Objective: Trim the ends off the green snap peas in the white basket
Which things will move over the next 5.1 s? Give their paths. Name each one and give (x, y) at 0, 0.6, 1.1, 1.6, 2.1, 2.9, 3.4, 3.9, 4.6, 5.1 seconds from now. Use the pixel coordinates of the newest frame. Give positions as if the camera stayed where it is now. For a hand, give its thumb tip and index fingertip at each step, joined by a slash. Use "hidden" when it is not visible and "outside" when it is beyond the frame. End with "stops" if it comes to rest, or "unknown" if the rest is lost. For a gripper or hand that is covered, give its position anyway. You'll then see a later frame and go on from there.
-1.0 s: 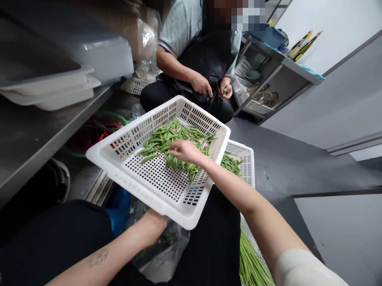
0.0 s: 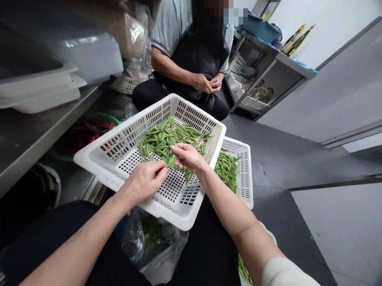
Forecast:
green snap pea pod: (173, 160) (174, 165) (172, 166) (142, 149) hidden hidden hidden hidden hidden hidden
green snap pea pod: hidden hidden hidden hidden hidden (162, 158) (163, 156) (168, 150) (172, 155) (164, 129)
left hand: (166, 168)/(161, 179) (141, 155)/(144, 162) (160, 157)/(148, 170) (141, 136)/(136, 153) (117, 145)/(112, 148) (156, 156)/(149, 168) (155, 156)/(154, 165) (157, 161)/(154, 167) (163, 162)/(152, 174) (122, 138)/(119, 148)
right hand: (167, 147)/(175, 154) (165, 157)/(163, 163) (160, 161)/(166, 165) (141, 149)/(145, 153) (145, 167)/(147, 166) (157, 161)/(164, 161) (157, 158)/(165, 159) (162, 153)/(172, 151) (171, 133)/(170, 157) (158, 123)/(157, 125)

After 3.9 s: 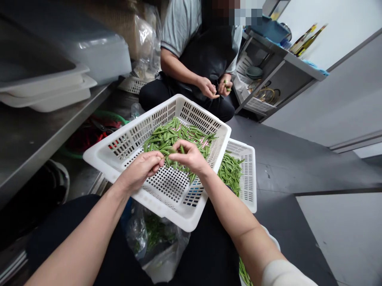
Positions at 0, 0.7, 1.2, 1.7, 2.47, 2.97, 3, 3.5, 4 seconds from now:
green snap pea pod: (174, 150) (177, 155) (170, 129) hidden hidden hidden hidden hidden hidden
green snap pea pod: hidden hidden hidden hidden (171, 154) (184, 150) (182, 152) (171, 161) hidden
left hand: (163, 161)/(160, 167) (169, 163)/(158, 174) (131, 138)/(127, 147) (125, 144)/(129, 145) (158, 158)/(156, 164) (161, 159)/(159, 167) (162, 157)/(159, 166) (164, 163)/(153, 173) (125, 140)/(127, 143)
right hand: (168, 153)/(178, 152) (178, 133)/(175, 157) (164, 123)/(163, 125) (156, 157)/(157, 155) (165, 159)/(167, 157) (172, 143)/(180, 143) (169, 145)/(177, 144) (157, 168)/(164, 168) (150, 139)/(147, 138)

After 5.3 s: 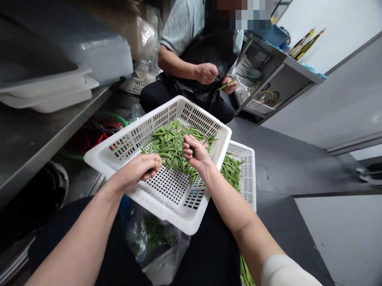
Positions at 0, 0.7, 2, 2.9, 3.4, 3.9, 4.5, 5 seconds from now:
green snap pea pod: (192, 149) (170, 154) hidden hidden hidden hidden hidden hidden
green snap pea pod: hidden hidden hidden (169, 159) (168, 161) (170, 167) (153, 155) hidden
bunch of pea trimmings: hidden hidden (127, 156) hidden hidden hidden hidden (112, 158)
left hand: (161, 165)/(155, 171) (158, 153)/(148, 164) (130, 139)/(129, 148) (165, 166)/(159, 174) (162, 165)/(157, 171) (162, 154)/(154, 164) (148, 142)/(140, 160) (118, 136)/(118, 149)
right hand: (180, 136)/(188, 142) (151, 159)/(159, 163) (149, 153)/(151, 154) (164, 153)/(170, 156) (167, 159)/(171, 159) (167, 164)/(164, 165) (144, 160)/(147, 165) (145, 147)/(146, 146)

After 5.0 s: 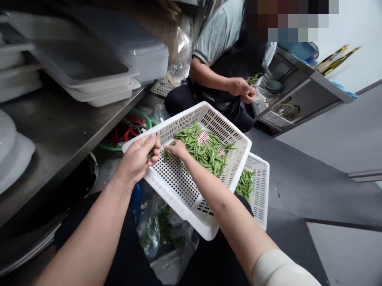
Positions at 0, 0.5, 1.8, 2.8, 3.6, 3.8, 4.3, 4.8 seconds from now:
green snap pea pod: (171, 145) (186, 159) (208, 168) hidden hidden hidden hidden hidden
green snap pea pod: hidden hidden hidden hidden hidden hidden (203, 168) (226, 156)
left hand: (158, 135)/(158, 147) (178, 158)/(173, 166) (202, 168)/(188, 176) (178, 250)/(181, 234) (188, 256)/(180, 261) (200, 206)/(190, 214) (199, 172)/(196, 178) (194, 175)/(189, 181)
right hand: (167, 146)/(168, 145) (179, 163)/(178, 161) (204, 154)/(199, 167) unknown

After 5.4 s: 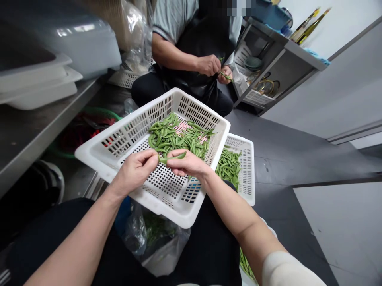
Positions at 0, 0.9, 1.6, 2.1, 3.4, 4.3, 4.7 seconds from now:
green snap pea pod: (172, 158) (180, 142) hidden hidden hidden hidden hidden
green snap pea pod: hidden hidden (160, 145) (166, 153) (168, 138) hidden hidden
green snap pea pod: hidden hidden hidden hidden hidden (162, 155) (180, 140)
left hand: (158, 158)/(152, 168) (152, 150)/(148, 160) (137, 150)/(138, 154) (156, 158)/(153, 164) (136, 142)/(132, 149) (152, 158)/(147, 167) (153, 159)/(148, 165)
right hand: (161, 164)/(166, 168) (176, 126)/(176, 133) (156, 152)/(158, 151) (159, 157)/(165, 157) (166, 128)/(163, 134) (158, 159)/(158, 160) (167, 143)/(170, 143)

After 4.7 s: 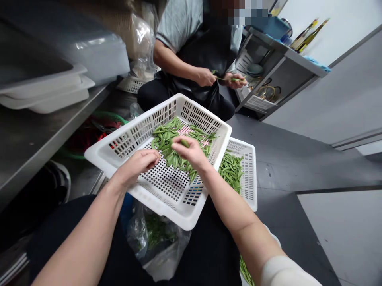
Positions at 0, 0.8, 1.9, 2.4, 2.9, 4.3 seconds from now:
green snap pea pod: (184, 143) (174, 156) hidden hidden hidden hidden
green snap pea pod: hidden hidden (166, 152) (192, 145) (174, 154) hidden
left hand: (158, 161)/(154, 166) (165, 156)/(153, 167) (156, 155)/(158, 161) (164, 163)/(162, 169) (165, 157)/(156, 170) (143, 143)/(139, 144)
right hand: (171, 145)/(174, 146) (159, 160)/(167, 166) (163, 158)/(169, 156) (183, 132)/(186, 137) (176, 138)/(173, 154) (170, 155)/(167, 156)

